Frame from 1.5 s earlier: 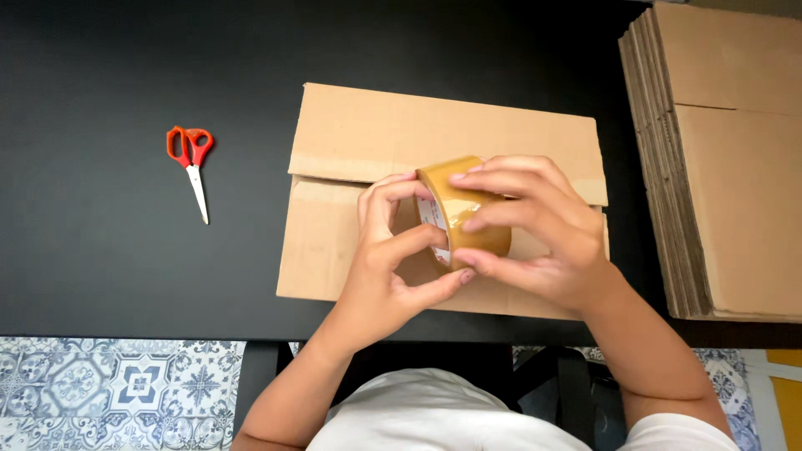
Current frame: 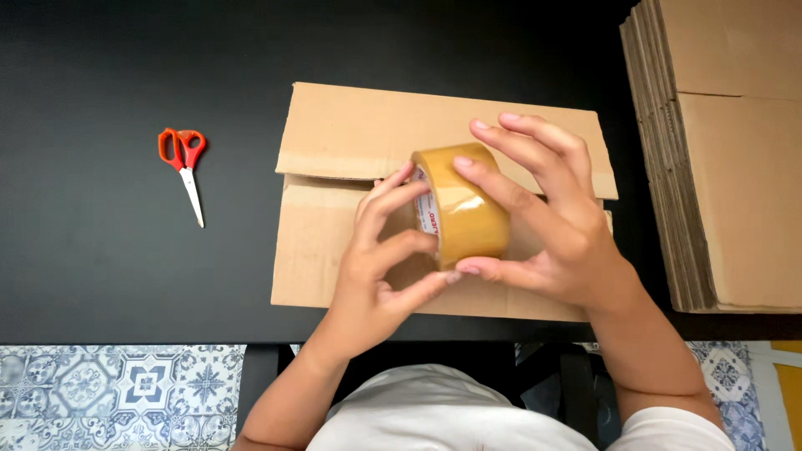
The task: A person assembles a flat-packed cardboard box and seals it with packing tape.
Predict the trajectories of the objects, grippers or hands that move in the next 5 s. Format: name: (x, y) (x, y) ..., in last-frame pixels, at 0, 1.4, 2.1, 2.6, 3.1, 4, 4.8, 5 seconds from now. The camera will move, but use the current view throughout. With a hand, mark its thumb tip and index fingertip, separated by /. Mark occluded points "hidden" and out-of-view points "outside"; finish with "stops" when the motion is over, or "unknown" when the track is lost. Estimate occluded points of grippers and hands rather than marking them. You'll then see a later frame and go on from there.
brown packing tape roll: (461, 207) (464, 223) (462, 225) (462, 226) (463, 226) (461, 226) (464, 226) (464, 232)
left hand: (457, 271)/(441, 264) (470, 279)/(449, 269) (469, 282)/(449, 272) (469, 282)/(449, 275) (469, 284)/(448, 273) (468, 281)/(449, 274) (471, 281)/(452, 270) (443, 272)/(427, 224)
right hand: (457, 266)/(459, 164) (457, 218)/(458, 206) (455, 220)/(459, 208) (459, 225)/(464, 223) (457, 223)/(456, 212) (456, 224)/(454, 214) (461, 223)/(471, 229) (454, 235)/(480, 188)

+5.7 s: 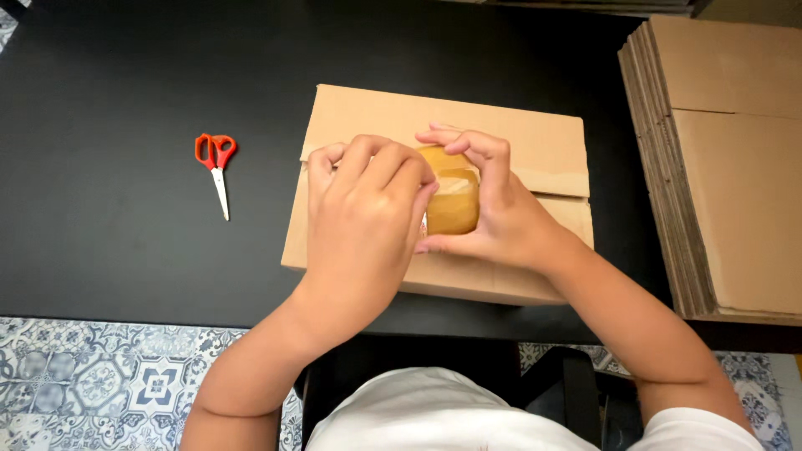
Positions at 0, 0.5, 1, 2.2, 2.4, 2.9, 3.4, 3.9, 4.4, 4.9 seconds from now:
brown packing tape roll: (446, 190) (446, 195) (447, 194) (403, 187) (404, 183) (411, 186) (418, 151) (409, 156) (395, 159) (442, 171)
assembled cardboard box: (442, 194) (442, 194) (442, 194) (442, 194) (442, 194) (442, 194) (442, 194) (442, 194) (439, 193) (471, 195)
left hand: (421, 171)/(419, 190) (412, 162)/(413, 174) (413, 168)/(416, 189) (361, 161)/(357, 166) (358, 152)/(364, 150) (358, 138)/(360, 148) (325, 136)/(318, 135) (289, 147)/(306, 140) (319, 132)/(349, 152) (376, 179)/(386, 181)
right hand: (416, 247)/(452, 159) (414, 245)/(453, 163) (413, 243)/(452, 160) (408, 242)/(407, 135) (408, 236)/(412, 126) (410, 244)/(415, 117) (465, 135)/(452, 145) (420, 195)/(436, 147) (424, 195)/(431, 143) (478, 208)/(463, 154)

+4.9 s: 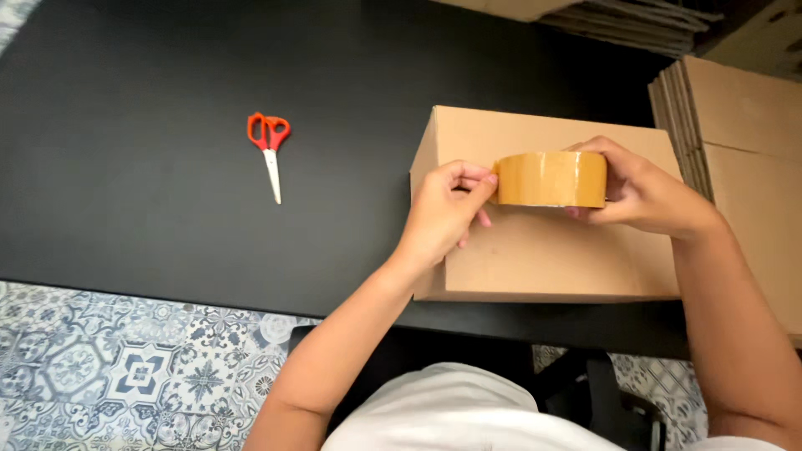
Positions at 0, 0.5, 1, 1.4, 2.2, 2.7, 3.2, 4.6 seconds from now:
brown packing tape roll: (551, 179) (550, 161) (530, 169) (531, 176) (524, 172) (526, 174) (525, 175) (481, 146)
assembled cardboard box: (551, 204) (571, 209) (548, 206) (548, 206) (548, 206) (548, 206) (556, 206) (537, 201)
left hand: (495, 179)/(496, 182) (460, 167)/(460, 167) (397, 187)/(401, 194) (406, 194)/(409, 201) (417, 200)/(420, 208) (421, 207)/(412, 195) (484, 246)/(428, 169) (446, 201)/(433, 119)
right hand: (574, 217)/(564, 164) (571, 180)/(577, 127) (551, 177)/(552, 128) (553, 175)/(551, 137) (540, 173)/(540, 137) (546, 178)/(542, 141) (533, 177)/(545, 138) (503, 156)/(484, 96)

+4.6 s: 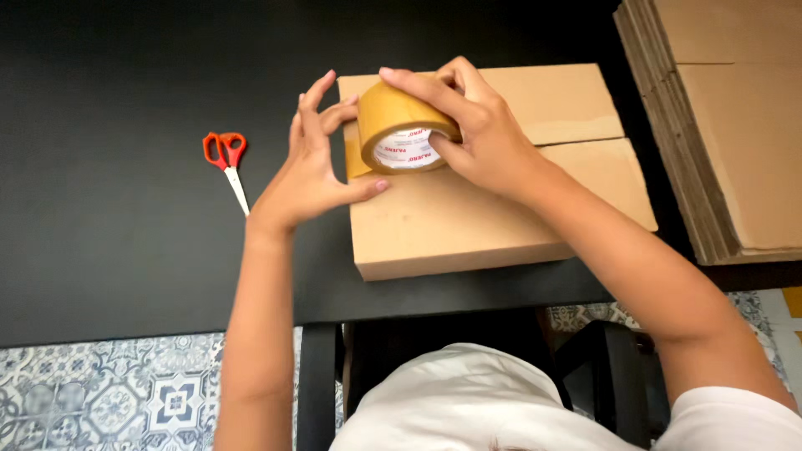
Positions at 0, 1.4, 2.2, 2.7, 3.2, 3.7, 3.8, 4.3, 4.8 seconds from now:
brown packing tape roll: (409, 125) (708, 124) (686, 144) (668, 151) (613, 205) (548, 228) (536, 226) (507, 228) (474, 232)
assembled cardboard box: (491, 167) (503, 155) (511, 154) (511, 159) (463, 134) (476, 101) (479, 95) (481, 72) (449, 87)
left hand: (390, 189)/(360, 106) (392, 181)/(371, 96) (395, 180)/(374, 94) (394, 182)/(375, 96) (402, 96)/(355, 60) (503, 119)/(463, 65) (511, 125)/(473, 70) (547, 197)/(542, 133) outside
right hand: (437, 129)/(392, 73) (711, 107)/(708, 73) (681, 128)/(678, 97) (667, 145)/(659, 112) (626, 219)/(634, 181) (539, 239)/(575, 209) (522, 243)/(562, 206) (481, 246)/(528, 200) (440, 267)/(499, 211)

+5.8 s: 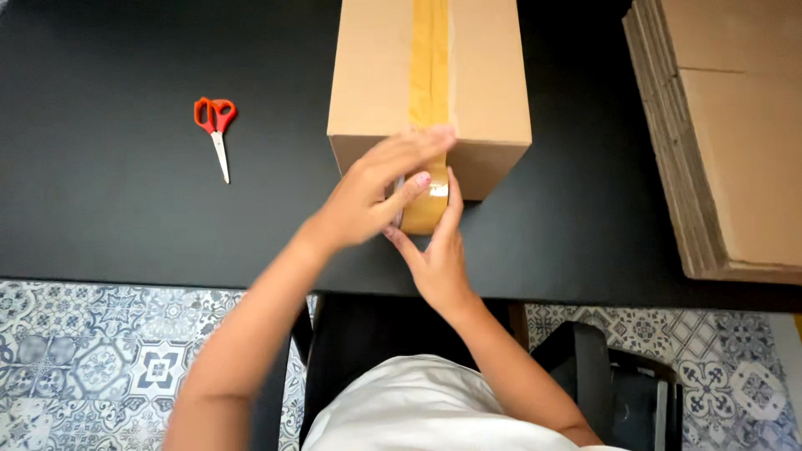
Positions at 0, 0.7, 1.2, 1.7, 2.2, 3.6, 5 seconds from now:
brown packing tape roll: (424, 205) (424, 213) (422, 216) (419, 214) (419, 214) (419, 214) (428, 226)
red-handled scissors: (217, 133) (217, 133) (217, 133) (217, 133) (231, 143) (444, 223) (479, 184)
left hand: (431, 179)/(453, 143) (419, 208)/(425, 211) (420, 198)/(422, 207) (271, 180)/(231, 177) (226, 174)/(229, 177) (334, 242)/(332, 218) (424, 233)/(406, 212)
right hand: (379, 228)/(449, 170) (431, 228)/(429, 226) (435, 218)/(431, 224) (461, 225)/(452, 213) (428, 263)/(435, 254) (466, 251)/(447, 224) (508, 197)/(491, 190)

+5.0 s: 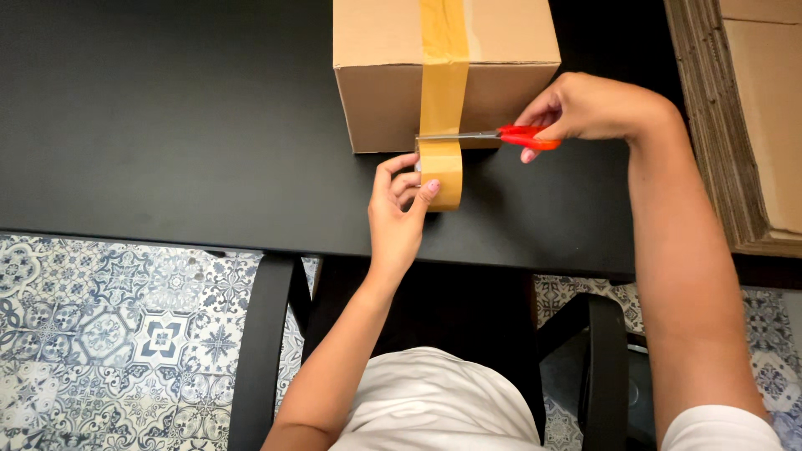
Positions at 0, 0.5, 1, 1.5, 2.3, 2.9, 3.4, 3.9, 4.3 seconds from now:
brown packing tape roll: (440, 178) (436, 194) (327, 155) (315, 142) stops
red-handled scissors: (497, 134) (495, 160) (540, 176) stops
left hand: (436, 181)/(417, 160) (433, 200)/(405, 164) (344, 165)/(311, 140) (353, 148)/(337, 121) (427, 113)/(413, 72) (429, 107)/(420, 102) (430, 107)/(426, 119) stops
right hand: (529, 147)/(511, 142) (522, 185)/(509, 166) (556, 206)/(562, 182) (562, 161)/(554, 147) (453, 84)/(464, 76) (453, 92)/(476, 81) (449, 95)/(473, 115) (444, 95)/(463, 105) (459, 80)/(495, 64)

